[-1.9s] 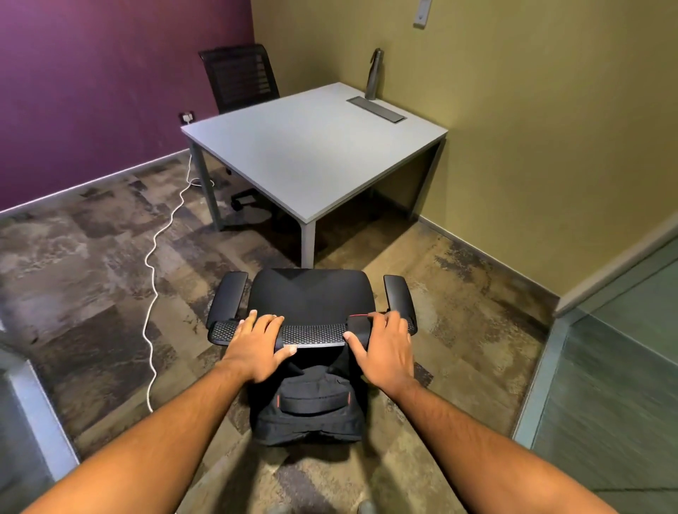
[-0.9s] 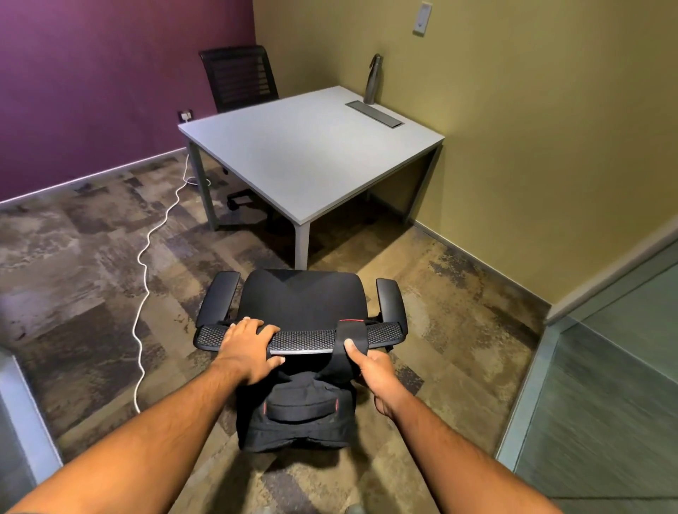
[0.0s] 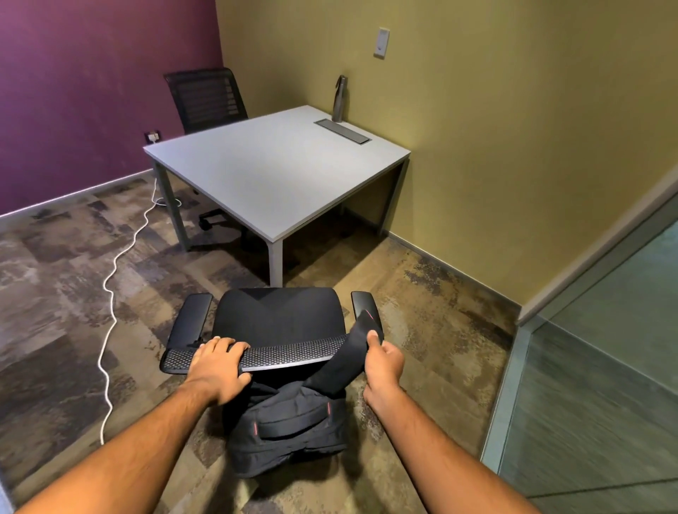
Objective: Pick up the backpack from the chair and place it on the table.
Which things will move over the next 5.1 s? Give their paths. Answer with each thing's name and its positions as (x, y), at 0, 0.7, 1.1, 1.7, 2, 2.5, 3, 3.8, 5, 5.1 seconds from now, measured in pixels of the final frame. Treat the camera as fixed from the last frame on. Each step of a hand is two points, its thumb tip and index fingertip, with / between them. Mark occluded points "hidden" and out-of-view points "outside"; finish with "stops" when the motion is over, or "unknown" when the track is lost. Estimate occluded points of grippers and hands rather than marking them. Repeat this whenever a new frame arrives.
black Lenovo backpack: (290, 426) (274, 433) (258, 449) (255, 443) (256, 443) (251, 455) (241, 462) (253, 474) (358, 478) (381, 473)
left hand: (250, 373)/(247, 344) (261, 372)/(246, 345) (260, 374)/(244, 346) (259, 376)/(243, 347) (252, 372)/(245, 344) (223, 357)/(202, 350) (150, 364)/(171, 352) (243, 413)/(250, 413) (377, 422)/(357, 438) (397, 416)/(377, 429)
right hand: (372, 335)/(380, 355) (381, 388)/(371, 407) (345, 395)/(354, 412) (244, 440)/(266, 450) (252, 423)/(265, 437) (236, 418)/(257, 429) (226, 429)/(247, 436) (257, 419)/(270, 428) (376, 424)/(387, 446) (394, 419)/(406, 441)

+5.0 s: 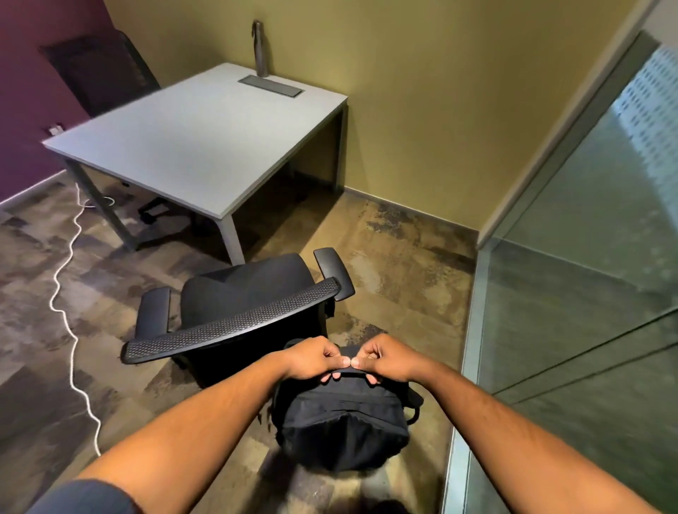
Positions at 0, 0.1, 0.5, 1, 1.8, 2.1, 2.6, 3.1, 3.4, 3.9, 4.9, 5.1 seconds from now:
black Lenovo backpack: (343, 413) (364, 403) (441, 332) (455, 248) (432, 145) (420, 117) (379, 71) (355, 39) (344, 26) (318, 23) (322, 23) (322, 29)
left hand: (352, 361)/(336, 379) (369, 351)/(353, 367) (435, 292)/(422, 307) (451, 215)/(442, 224) (422, 129)/(418, 137) (402, 104)/(401, 109) (371, 45)/(365, 54) outside/(339, 9) outside outside outside outside
right hand: (352, 363)/(365, 379) (368, 354)/(382, 370) (434, 294)/(446, 309) (453, 217)/(461, 227) (424, 132)/(433, 135) (407, 99)/(416, 105) (371, 49)/(380, 50) (348, 2)/(353, 7) outside outside outside outside

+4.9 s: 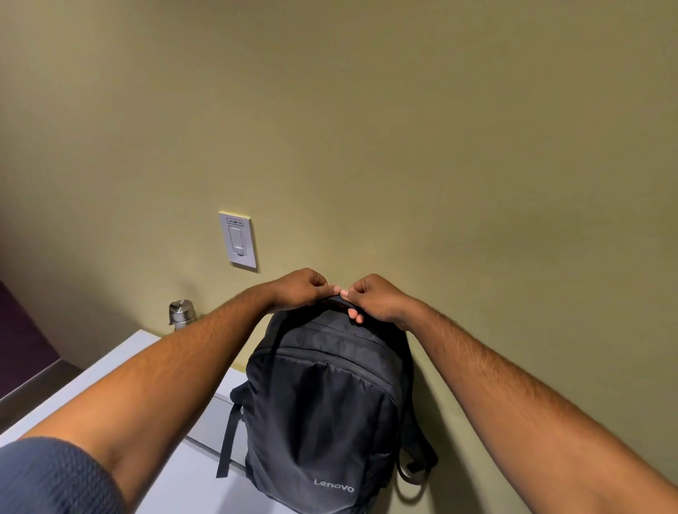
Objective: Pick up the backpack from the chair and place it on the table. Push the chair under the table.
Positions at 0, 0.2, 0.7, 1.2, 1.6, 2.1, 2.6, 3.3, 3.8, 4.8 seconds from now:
black Lenovo backpack: (326, 408) (326, 412) (323, 411) (327, 406) (320, 395) (302, 381) stops
left hand: (341, 287)/(323, 302) (336, 296)/(326, 309) (307, 333)/(296, 307) (284, 398)/(259, 387) (252, 392)/(261, 423) (242, 376)/(250, 408) (267, 415)/(239, 436) outside outside unknown
right hand: (341, 290)/(348, 310) (338, 298)/(345, 312) (397, 325)/(397, 321) (407, 390)/(377, 414) (387, 384)/(352, 410) (367, 376)/(334, 398) (354, 431)/(360, 446) outside/(386, 480) outside unknown

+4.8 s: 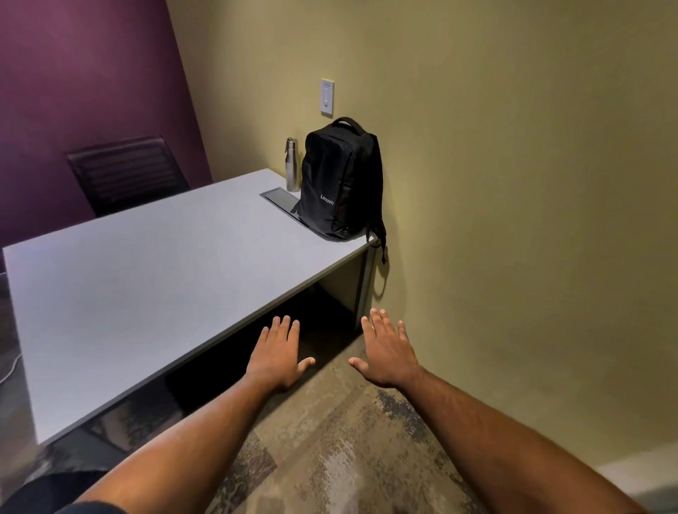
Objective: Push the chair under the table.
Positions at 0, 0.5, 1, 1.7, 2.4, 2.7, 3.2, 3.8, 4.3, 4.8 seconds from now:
black office chair with armrests: (48, 493) (48, 493) (48, 493) (48, 493) (48, 493) (48, 493) (48, 493) (48, 493) outside outside
left hand: (314, 354)/(294, 317) (317, 443)/(294, 386) outside/(247, 475) outside outside outside outside outside unknown
right hand: (350, 355)/(366, 313) (353, 450)/(375, 389) outside/(333, 478) outside outside outside outside outside unknown

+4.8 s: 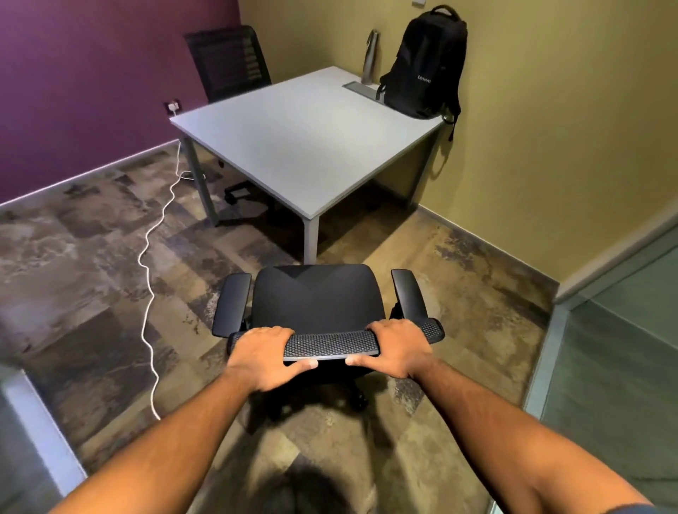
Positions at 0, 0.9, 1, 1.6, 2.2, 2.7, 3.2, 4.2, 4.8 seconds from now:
black office chair with armrests: (321, 326) (346, 345) (353, 346) (384, 355) (399, 345) (412, 328) (423, 303) (432, 261) (432, 241)
left hand: (318, 362)/(294, 334) (363, 396)/(336, 361) (369, 397)/(343, 360) (400, 399)/(376, 363) (419, 367)/(397, 334) (467, 348)/(431, 323) (491, 303)/(453, 291) (540, 232)/(503, 232) (542, 198)/(509, 204)
right hand: (344, 358)/(369, 335) (387, 399)/(419, 376) (394, 401)/(427, 381) (423, 408)/(459, 400) (442, 376)/(476, 374) (489, 353)/(515, 348) (509, 307)/(530, 300) (550, 229)/(541, 222) (547, 194)/(534, 189)

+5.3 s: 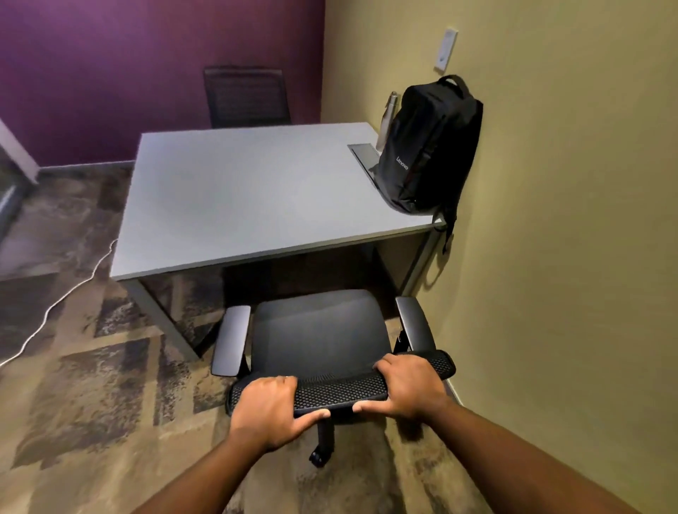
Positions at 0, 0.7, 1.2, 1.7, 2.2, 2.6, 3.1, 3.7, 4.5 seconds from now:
black office chair with armrests: (326, 362) (370, 364) (351, 351) (326, 333) (322, 299) (312, 275) (302, 252) (298, 234) (295, 234)
left hand: (328, 410)/(293, 392) (380, 419)/(332, 408) (358, 398)/(315, 379) (329, 372)/(291, 358) (321, 324)/(285, 319) (307, 293)/(277, 286) (298, 262)/(272, 261) (291, 241)/(268, 241) (284, 238)/(264, 235)
right hand: (351, 406)/(380, 371) (401, 408)/(409, 366) (380, 386)/(392, 350) (348, 360)/(368, 331) (338, 314)/(357, 295) (323, 284)/(344, 271) (311, 255)/(331, 247) (304, 233)/(323, 229) (300, 233)/(321, 231)

